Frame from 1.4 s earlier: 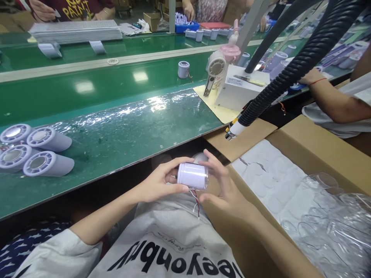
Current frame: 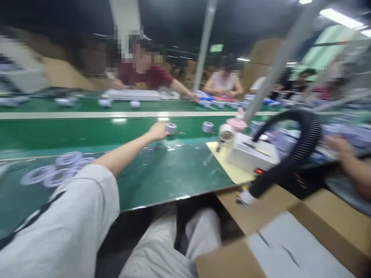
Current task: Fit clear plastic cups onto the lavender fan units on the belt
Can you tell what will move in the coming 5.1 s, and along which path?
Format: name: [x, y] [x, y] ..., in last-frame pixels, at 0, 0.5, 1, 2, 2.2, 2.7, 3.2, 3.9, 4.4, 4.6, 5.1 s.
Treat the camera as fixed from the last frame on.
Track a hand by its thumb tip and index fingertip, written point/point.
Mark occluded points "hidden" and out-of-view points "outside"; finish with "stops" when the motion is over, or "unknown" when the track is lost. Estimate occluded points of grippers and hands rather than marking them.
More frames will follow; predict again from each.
lavender fan unit: [171, 128] [197, 126] stops
clear plastic cup: [171, 130] [197, 127] stops
lavender fan unit: [85, 163] [88, 170] [147, 180] [179, 227] [178, 229] [178, 234] [184, 232] [191, 238] [193, 245] [202, 228] [230, 211]
clear plastic cup: hidden hidden hidden [200, 228] [202, 229] [200, 232] [201, 236] [200, 243] [200, 249] [210, 235] [237, 219]
left hand: [172, 134]/[168, 130] [101, 169]/[81, 167] [138, 186]/[149, 182] [187, 225]/[189, 227] [187, 224]/[190, 227] [186, 232]/[191, 233] [190, 253]/[193, 221] [189, 256]/[197, 219] [187, 274]/[200, 222] [199, 246]/[203, 210] [232, 220]/[230, 201]

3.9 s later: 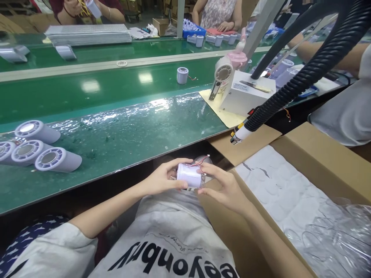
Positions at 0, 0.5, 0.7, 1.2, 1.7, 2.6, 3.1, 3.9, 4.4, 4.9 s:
lavender fan unit: [189, 175] [191, 179] [198, 167] [219, 152] [207, 170] [205, 181] [204, 185] [202, 191] [201, 194] [199, 189]
clear plastic cup: [198, 176] [198, 180] [203, 170] [215, 157] [213, 176] [209, 184] [207, 187] [205, 193] [204, 195] [203, 191]
left hand: [189, 186]/[193, 161] [188, 197]/[196, 161] [197, 178]/[199, 153] [225, 156]/[224, 143] [210, 180]/[220, 159] [205, 196]/[222, 169] [203, 206]/[216, 166] [199, 211]/[215, 172] [198, 212]/[216, 180] [201, 203]/[209, 173]
right hand: [197, 190]/[196, 171] [200, 192]/[199, 170] [207, 180]/[212, 158] [228, 163]/[232, 152] [229, 185]/[235, 166] [223, 195]/[225, 175] [219, 200]/[220, 177] [225, 185]/[216, 191] [217, 176]/[204, 199] [211, 211]/[216, 176]

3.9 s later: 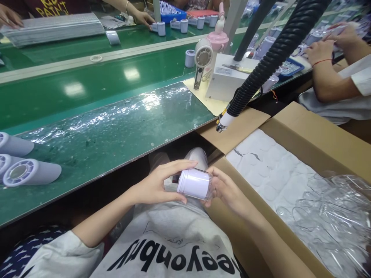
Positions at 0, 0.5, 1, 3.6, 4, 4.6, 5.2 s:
lavender fan unit: [194, 184] [194, 186] [192, 181] [157, 72] stops
clear plastic cup: [199, 185] [199, 187] [197, 183] [158, 74] stops
lavender fan unit: [32, 172] [32, 172] [32, 172] [70, 165] [142, 176] [173, 174] [175, 176]
clear plastic cup: hidden hidden hidden hidden [172, 179] [187, 175] [183, 176]
left hand: [186, 205]/[199, 164] [187, 207]/[200, 172] [188, 197]/[194, 166] [86, 163]/[68, 162] [142, 157]/[149, 166] [181, 191]/[180, 163] [174, 187]/[177, 160]
right hand: [210, 176]/[204, 183] [205, 167]/[192, 192] [198, 204]/[199, 169] unknown

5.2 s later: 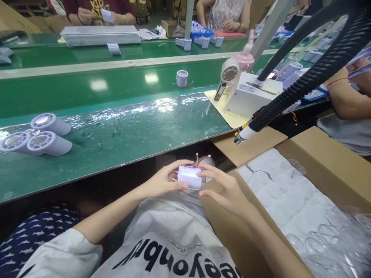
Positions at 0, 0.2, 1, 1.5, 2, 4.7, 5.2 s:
lavender fan unit: [190, 177] [192, 180] [223, 149] [208, 173] [208, 181] [155, 74] [163, 78]
clear plastic cup: [198, 178] [199, 181] [226, 154] [214, 176] [214, 184] [155, 78] [163, 80]
left hand: [190, 187]/[193, 163] [188, 200]/[196, 164] [232, 143]/[230, 142] [207, 191]/[220, 161] [205, 199]/[220, 166] [162, 76]/[157, 69] [62, 130]/[31, 135]
right hand: [199, 192]/[196, 176] [201, 194]/[200, 174] [232, 156]/[233, 150] [221, 186]/[223, 171] [224, 188]/[220, 173] unknown

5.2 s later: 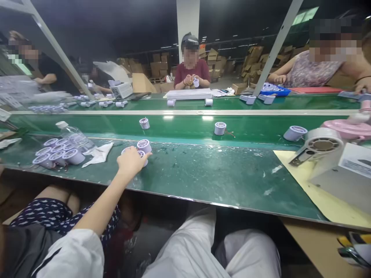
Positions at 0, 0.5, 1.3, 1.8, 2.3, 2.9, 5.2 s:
lavender fan unit: [141, 158] [198, 191] [258, 265] [261, 268] [265, 277] outside hidden
clear plastic cup: hidden [263, 275] outside outside outside outside hidden
left hand: [151, 153]/[137, 151] [200, 180]/[204, 188] outside/[280, 262] outside/[280, 253] outside/[292, 267] outside/[290, 268] unknown

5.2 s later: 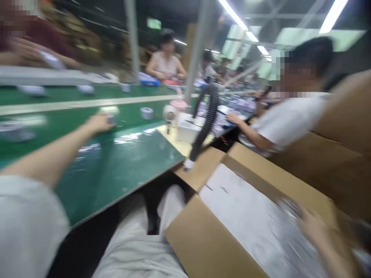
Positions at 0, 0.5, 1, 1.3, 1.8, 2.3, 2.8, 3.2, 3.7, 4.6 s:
lavender fan unit: hidden hidden [46, 178] [145, 214] [151, 212] [158, 210] [162, 211] [163, 219] [164, 221] [165, 224]
clear plastic cup: hidden hidden [183, 209] [169, 202] [173, 203] [170, 208] [170, 211] [169, 219] [169, 222] [170, 224]

